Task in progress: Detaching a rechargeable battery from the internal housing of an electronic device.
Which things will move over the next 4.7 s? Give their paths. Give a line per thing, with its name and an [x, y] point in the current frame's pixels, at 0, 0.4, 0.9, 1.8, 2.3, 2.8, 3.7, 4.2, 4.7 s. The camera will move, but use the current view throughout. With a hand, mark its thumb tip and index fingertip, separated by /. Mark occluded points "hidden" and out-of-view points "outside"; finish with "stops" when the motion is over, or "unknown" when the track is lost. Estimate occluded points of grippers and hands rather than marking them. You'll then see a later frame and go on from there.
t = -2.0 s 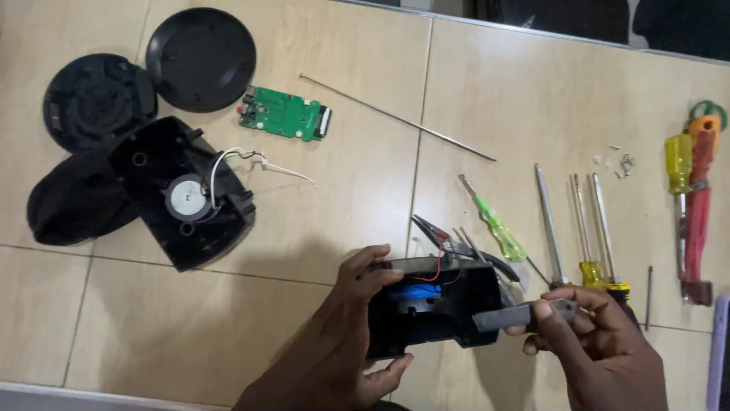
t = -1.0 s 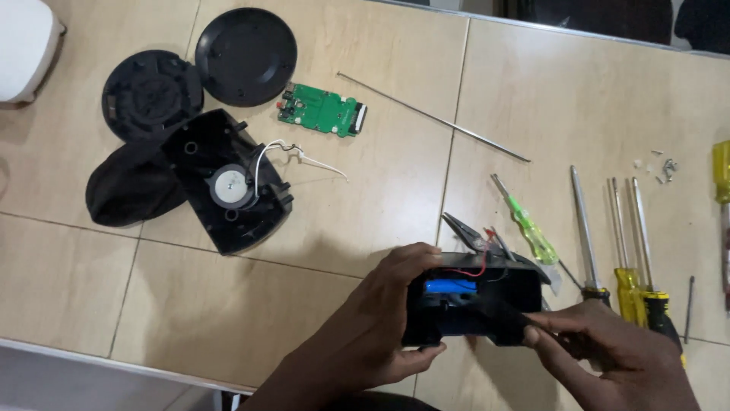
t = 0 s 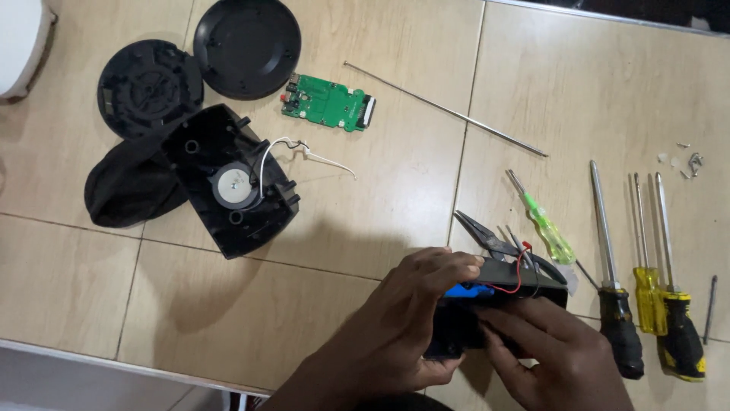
black plastic housing with blue battery: [496, 306] [499, 307] [503, 309] [506, 314] stops
left hand: [463, 350]/[474, 272] [466, 355]/[481, 272] [471, 351]/[485, 273] [467, 356]/[480, 270] [472, 348]/[486, 272] [485, 357]/[488, 278] [461, 355]/[467, 271] [455, 363]/[469, 273] [459, 354]/[469, 277]
right hand: [488, 331]/[482, 315] [495, 339]/[479, 318] [495, 338]/[473, 312] [516, 328]/[490, 308] [503, 343]/[474, 315] [491, 348]/[459, 313] [486, 328]/[480, 306] [505, 329]/[488, 310] [500, 318]/[484, 307]

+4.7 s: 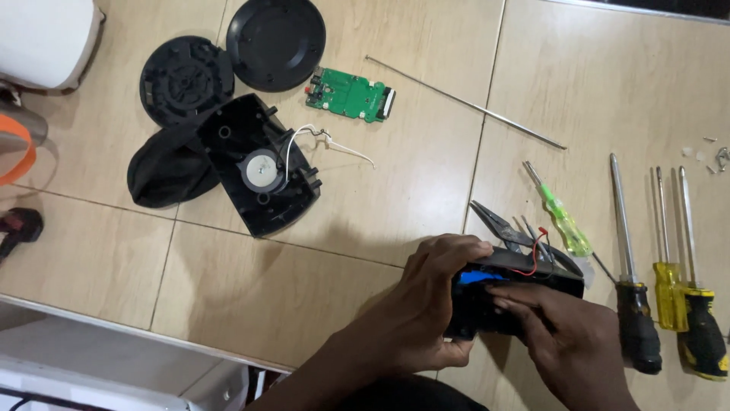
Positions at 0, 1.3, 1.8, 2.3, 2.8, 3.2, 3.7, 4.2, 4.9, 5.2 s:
black plastic housing with blue battery: [514, 295] [502, 293] [500, 295] [506, 297] [499, 292] [498, 290] [502, 298] [502, 295] [506, 300] [508, 302]
left hand: [471, 333]/[483, 255] [461, 334]/[467, 254] [460, 338]/[468, 255] [459, 338]/[480, 259] [455, 332]/[454, 239] [451, 333]/[447, 241] [457, 343]/[465, 256] [457, 342]/[465, 258] [463, 337]/[474, 263] [462, 345]/[475, 267]
right hand: [514, 302]/[498, 292] [502, 303]/[496, 289] [531, 329]/[496, 307] [501, 303]/[505, 302] [523, 312]/[490, 293] [503, 317]/[490, 305] [517, 318]/[500, 297] [521, 319]/[496, 295] [542, 345]/[491, 301] [540, 338]/[494, 303]

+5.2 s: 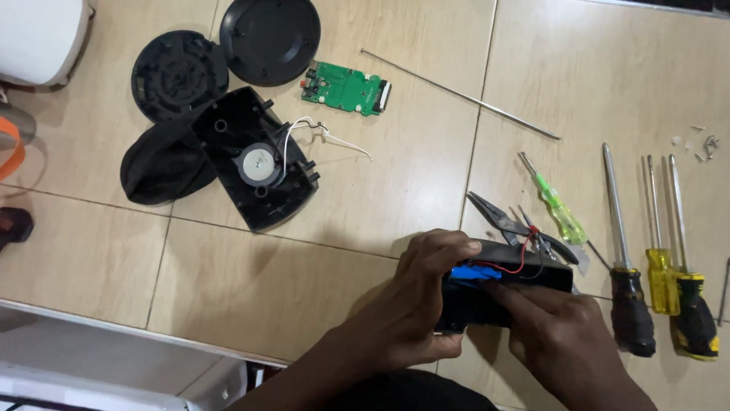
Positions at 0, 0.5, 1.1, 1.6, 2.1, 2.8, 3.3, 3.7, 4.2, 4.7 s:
black plastic housing with blue battery: [504, 288] [510, 290] [501, 281] [502, 282] [504, 285] [492, 297] [468, 291] [465, 294] [478, 275] [492, 277]
left hand: [460, 333]/[472, 254] [461, 344]/[469, 252] [461, 330]/[453, 247] [457, 332]/[460, 243] [464, 326]/[457, 245] [454, 332]/[451, 248] [438, 335]/[425, 246] [432, 337]/[441, 256] [474, 334]/[453, 274] [468, 279]/[460, 280]
right hand: [535, 325]/[490, 292] [540, 337]/[497, 297] [540, 328]/[495, 287] [526, 316]/[485, 286] [518, 334]/[479, 294] [490, 296]/[497, 304] [495, 328]/[477, 314] [579, 330]/[559, 298] [557, 311]/[548, 294] [533, 297]/[512, 283]

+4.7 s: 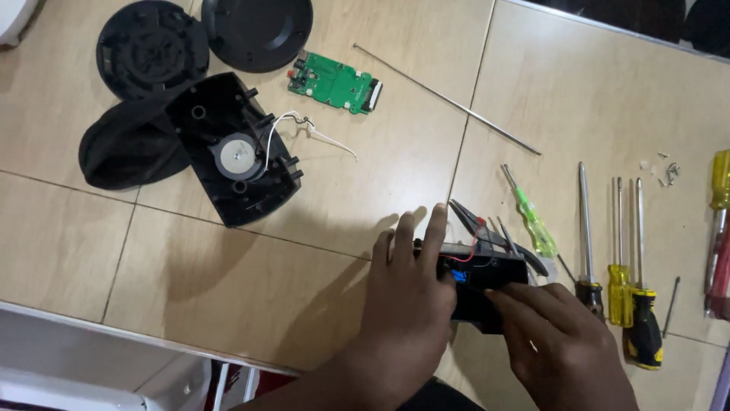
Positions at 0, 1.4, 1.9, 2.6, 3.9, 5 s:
left hand: [446, 286]/[439, 286] [420, 309]/[440, 284] [417, 305]/[444, 279] [415, 307]/[441, 283] [417, 304]/[438, 291] [467, 319]/[447, 286]
right hand: [508, 307]/[489, 292] [519, 292]/[506, 287] [520, 292]/[504, 286] [538, 302]/[512, 288] [536, 316]/[499, 301] [530, 315]/[520, 302]

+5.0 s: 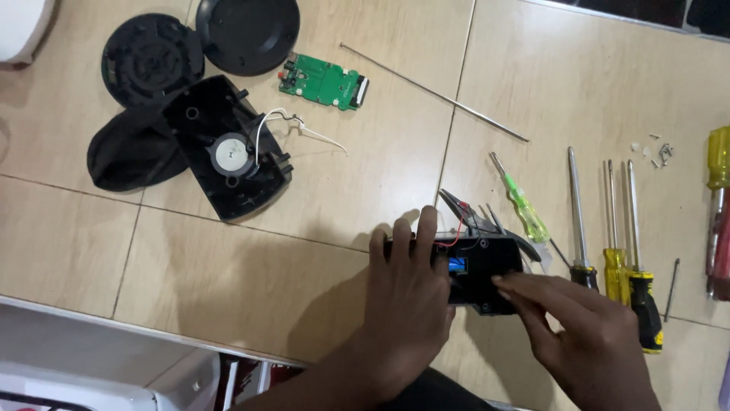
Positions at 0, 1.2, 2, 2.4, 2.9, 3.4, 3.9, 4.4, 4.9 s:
short flat metal blade: [544, 256] [544, 256] [544, 256] [544, 256] [544, 256] [544, 256] [542, 266] [539, 281] [575, 288]
long screwdriver with worn black handle: [582, 249] [582, 249] [643, 263] [615, 264] [581, 266] [575, 263] stops
left hand: [455, 303]/[434, 271] [442, 305]/[436, 277] [447, 299]/[441, 283] [448, 305]/[441, 280] [439, 316]/[443, 286] [450, 309]/[432, 279] [432, 311]/[428, 284] [434, 297]/[427, 291] [421, 293]/[421, 290]
right hand: [513, 294]/[501, 281] [532, 306]/[532, 302] [662, 321]/[678, 307] unknown

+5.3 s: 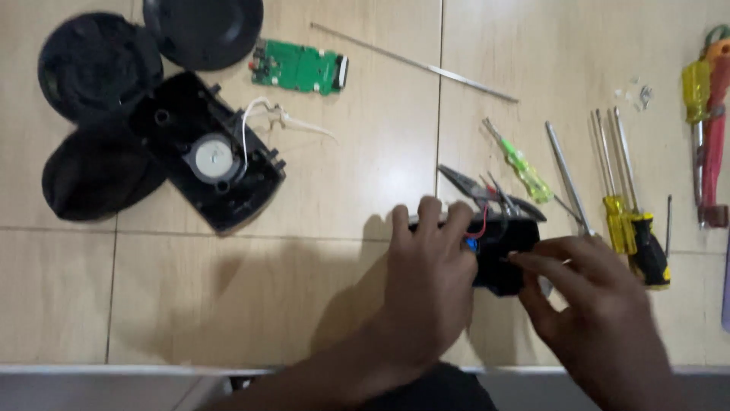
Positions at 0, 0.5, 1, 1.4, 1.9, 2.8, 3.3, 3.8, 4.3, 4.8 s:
black plastic housing with blue battery: [474, 256] [474, 247] [475, 246] [480, 247] [472, 233] [485, 234] [478, 230] [486, 230] stops
left hand: [464, 274]/[458, 267] [459, 276]/[460, 259] [464, 282]/[450, 246] [465, 280]/[454, 239] [449, 257]/[467, 216] [446, 256]/[489, 205] [453, 263]/[480, 197] [450, 261]/[467, 224] [452, 257]/[438, 244] [456, 254]/[452, 245]
right hand: [527, 273]/[512, 256] [510, 270]/[514, 282] [517, 258]/[495, 252] [522, 256]/[512, 268] [520, 259]/[524, 272] [527, 272]/[521, 277] [507, 256]/[491, 243] [500, 257]/[489, 241] [514, 253]/[489, 239] [524, 248]/[493, 238]

